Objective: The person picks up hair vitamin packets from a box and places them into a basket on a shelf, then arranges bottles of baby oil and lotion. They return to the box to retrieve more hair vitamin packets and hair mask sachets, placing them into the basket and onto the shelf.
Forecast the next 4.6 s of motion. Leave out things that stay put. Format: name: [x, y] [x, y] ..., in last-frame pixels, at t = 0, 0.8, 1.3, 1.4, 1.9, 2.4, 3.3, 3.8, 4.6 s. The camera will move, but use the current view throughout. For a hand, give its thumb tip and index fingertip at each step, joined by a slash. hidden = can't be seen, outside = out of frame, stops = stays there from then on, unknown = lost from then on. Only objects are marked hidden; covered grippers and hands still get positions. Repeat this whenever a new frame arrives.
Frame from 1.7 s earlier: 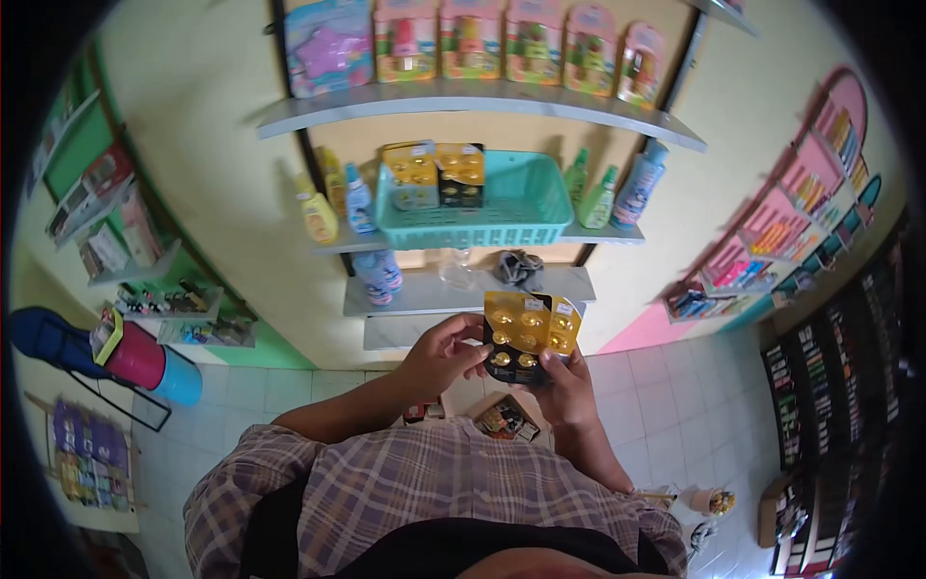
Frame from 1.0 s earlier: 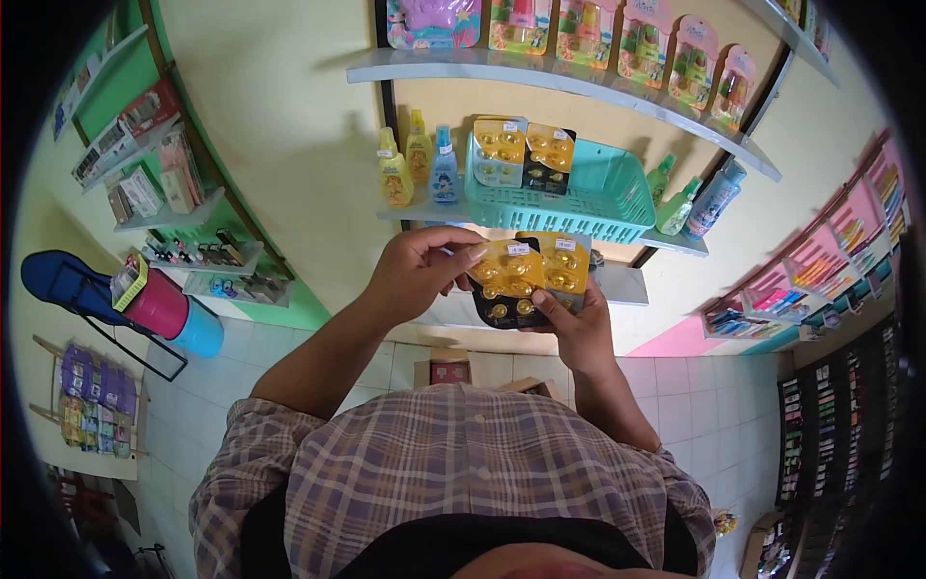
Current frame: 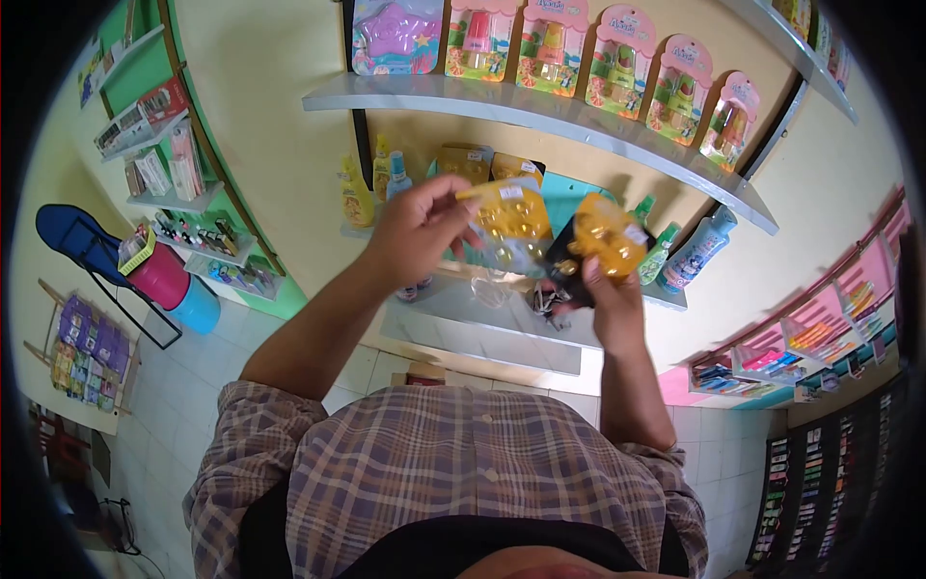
yellow and black hair vitamin blister pack: [598, 248] [522, 195] [519, 194] [519, 192] [519, 186] [522, 186] [516, 194] [516, 194] hidden
yellow and silver hair vitamin blister pack: [509, 224] [466, 181] [472, 180] [474, 178] [475, 178] [470, 182] [462, 187] [462, 187] hidden
left hand: [477, 205]/[483, 204] [437, 162]/[437, 160] [447, 167]/[440, 161] [460, 174]/[448, 156] [450, 175]/[456, 150] [456, 181]/[456, 154] [400, 359]/[379, 360] [318, 436]/[302, 432] [382, 444]/[376, 435]
right hand: [586, 257]/[573, 242] [527, 207]/[548, 178] [531, 203]/[549, 176] [529, 202]/[552, 176] [531, 199]/[554, 173] [532, 192]/[555, 161] [551, 384]/[541, 400] [530, 536]/[532, 553] [470, 493]/[478, 506]

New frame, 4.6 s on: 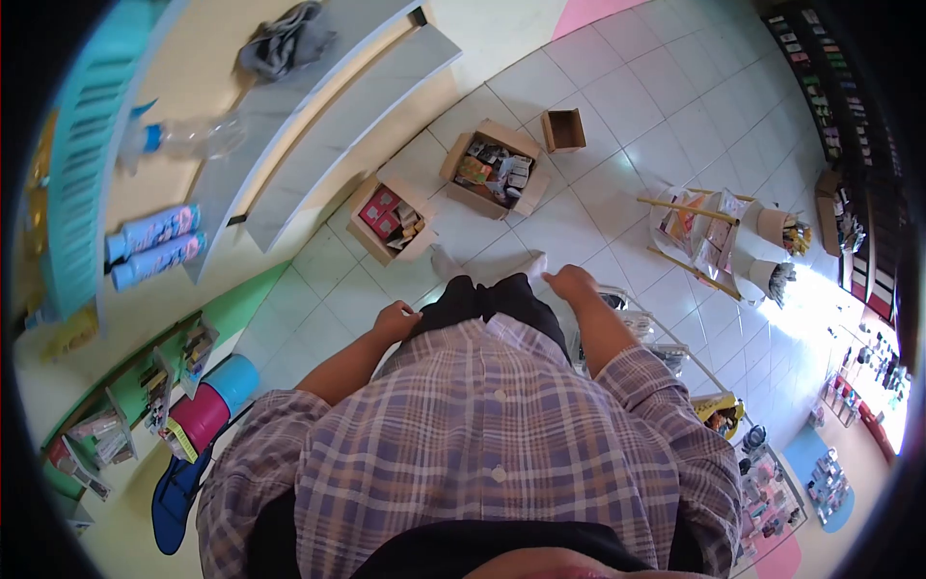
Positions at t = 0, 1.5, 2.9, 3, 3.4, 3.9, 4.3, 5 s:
bunch of black and silver hair vitamin packs: hidden [480, 159] [490, 168] [492, 169] [490, 160] [510, 160] [505, 166] [512, 168]
left hand: [421, 318]/[409, 316] [494, 204]/[493, 204] [486, 191]/[492, 160] [489, 192]/[495, 162] [488, 161]/[485, 151] [511, 167]/[509, 159] [472, 139]/[477, 139] [497, 154]/[496, 143]
right hand: [543, 277]/[562, 279] [511, 187]/[513, 184] [505, 188]/[502, 174] [506, 186]/[506, 174] [499, 168]/[504, 159] [518, 155]/[508, 155] [510, 169]/[507, 161] [519, 155]/[518, 155]

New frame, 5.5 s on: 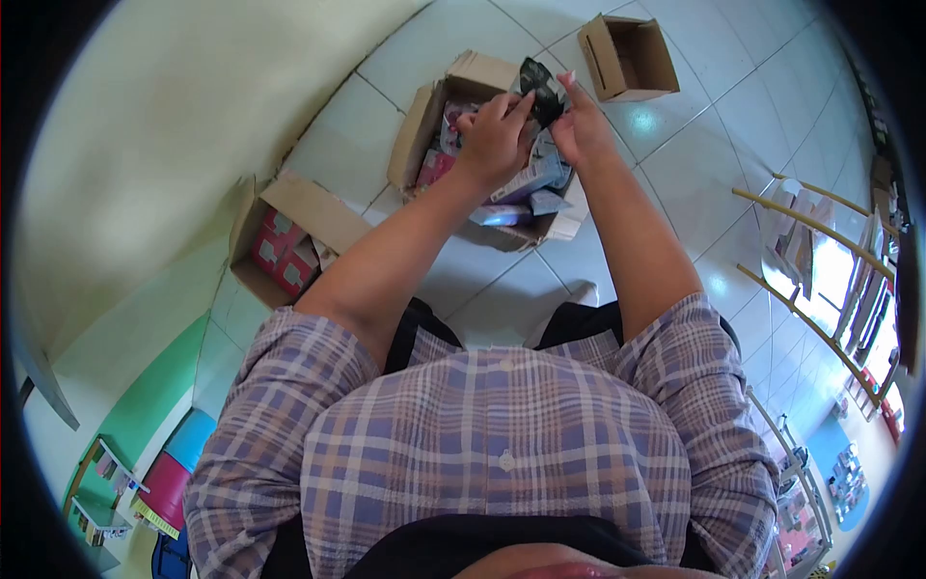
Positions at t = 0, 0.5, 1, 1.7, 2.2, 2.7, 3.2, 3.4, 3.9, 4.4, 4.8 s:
yellow and black hair vitamin blister pack: hidden hidden hidden hidden hidden hidden hidden hidden [529, 72] [612, 83] [594, 91]
bunch of black and silver hair vitamin packs: [541, 94] [529, 93] [550, 108] [556, 119] [543, 100] [573, 104] [593, 109] [596, 111] [569, 111] [628, 68] [616, 105]
left hand: [536, 136]/[534, 103] [523, 115]/[510, 98] [472, 112]/[457, 98] [481, 131]/[466, 115] [524, 112]/[512, 115] [479, 166]/[457, 139] [455, 139]/[456, 125] [448, 149]/[455, 137] [512, 75]/[510, 60] [590, 128]/[594, 104] [600, 111]/[564, 96]
right hand: [574, 74]/[557, 75] [557, 79]/[533, 69] [554, 87]/[555, 88] [552, 101]/[559, 100] [606, 84]/[536, 79] [583, 86]/[574, 87] [609, 91]/[601, 90] [612, 92]/[603, 92] [579, 89]/[573, 89] [631, 80]/[601, 61] [628, 86]/[582, 68]

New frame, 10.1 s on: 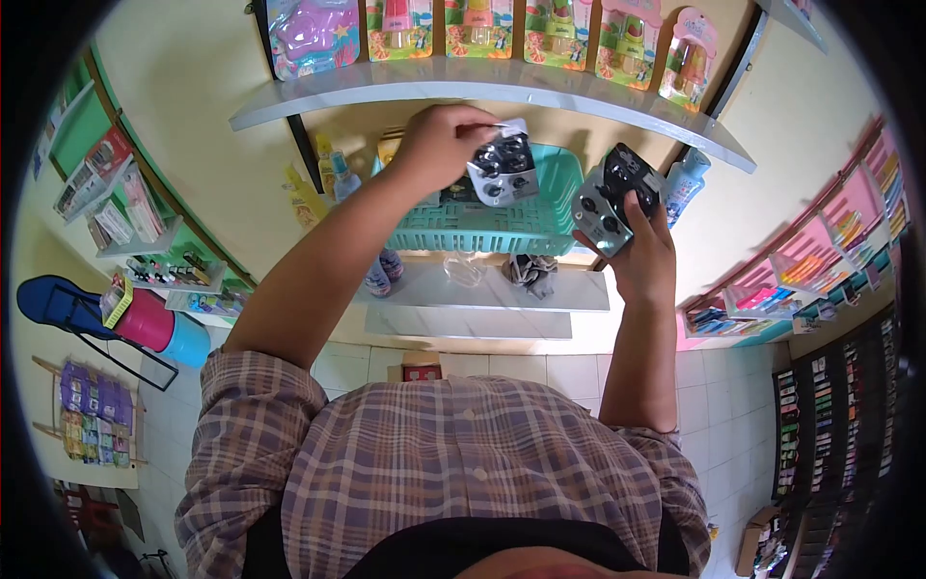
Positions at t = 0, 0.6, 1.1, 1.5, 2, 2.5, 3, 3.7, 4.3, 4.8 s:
bunch of black and silver hair vitamin packs: [616, 200] [652, 225] [649, 224] [650, 229] [650, 234] [627, 227] [640, 233] [656, 242] [562, 178] [540, 183]
black and silver hair vitamin blister pack: [502, 164] [534, 171] [538, 167] [537, 174] [536, 171] [547, 193] hidden hidden hidden hidden
black and silver hair vitamin blister pack: [616, 200] [651, 225] [649, 224] [650, 229] [650, 234] [624, 228] [553, 161] [546, 175] hidden hidden
left hand: [493, 136]/[492, 127] [529, 142]/[532, 140] [534, 141]/[535, 137] [533, 141]/[534, 135] [528, 136]/[533, 137] [607, 162]/[568, 161] [550, 157]/[540, 129] [532, 171]/[528, 140] [560, 176]/[541, 164] [525, 173]/[512, 165]
right hand: [632, 192]/[626, 177] [674, 226]/[664, 202] [673, 226]/[660, 201] [673, 230]/[658, 205] [675, 235]/[660, 209] [645, 226]/[634, 208] [649, 231]/[644, 219] [674, 246]/[665, 225] [580, 184]/[594, 161] [553, 203]/[549, 140]

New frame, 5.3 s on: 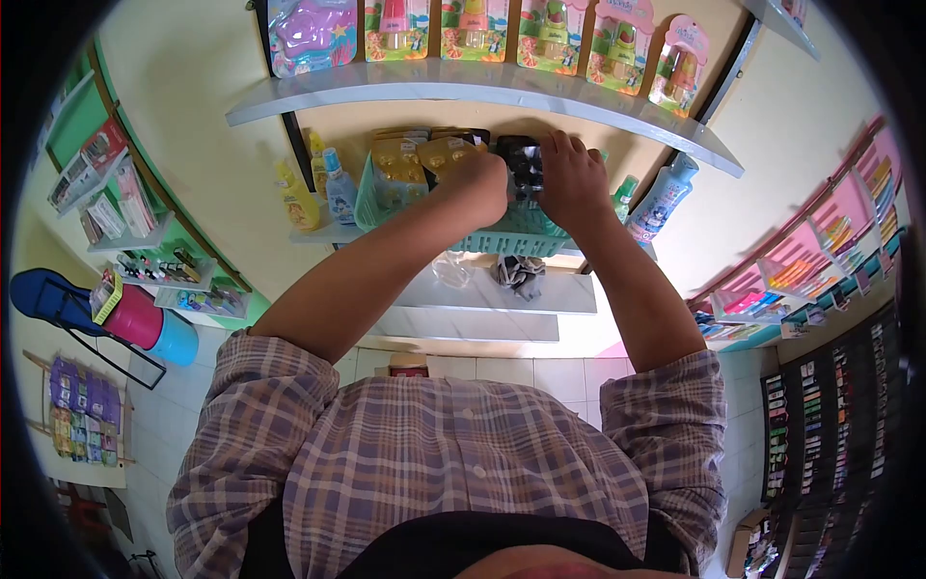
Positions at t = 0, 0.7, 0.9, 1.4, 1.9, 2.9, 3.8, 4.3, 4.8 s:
yellow and silver hair vitamin blister pack: [398, 171] [398, 171] [399, 181] [401, 199] [396, 194] [414, 196] [406, 170] stops
yellow and black hair vitamin blister pack: [444, 158] [444, 158] [441, 163] [434, 178] [414, 198] [433, 176] stops
left hand: [509, 200]/[487, 190] [517, 189]/[503, 183] [488, 168]/[470, 155] [394, 200]/[378, 186] [351, 221]/[333, 206] [437, 159]/[434, 151] [387, 171]/[389, 149] [392, 181]/[388, 148] [395, 184]/[390, 148]
right hand: [542, 195]/[545, 143] [545, 178]/[549, 147] [540, 186]/[547, 143] [471, 198]/[471, 161] [455, 196]/[463, 182] [478, 169]/[489, 139] [474, 171]/[484, 137] [465, 179]/[479, 137] [467, 179]/[479, 138]

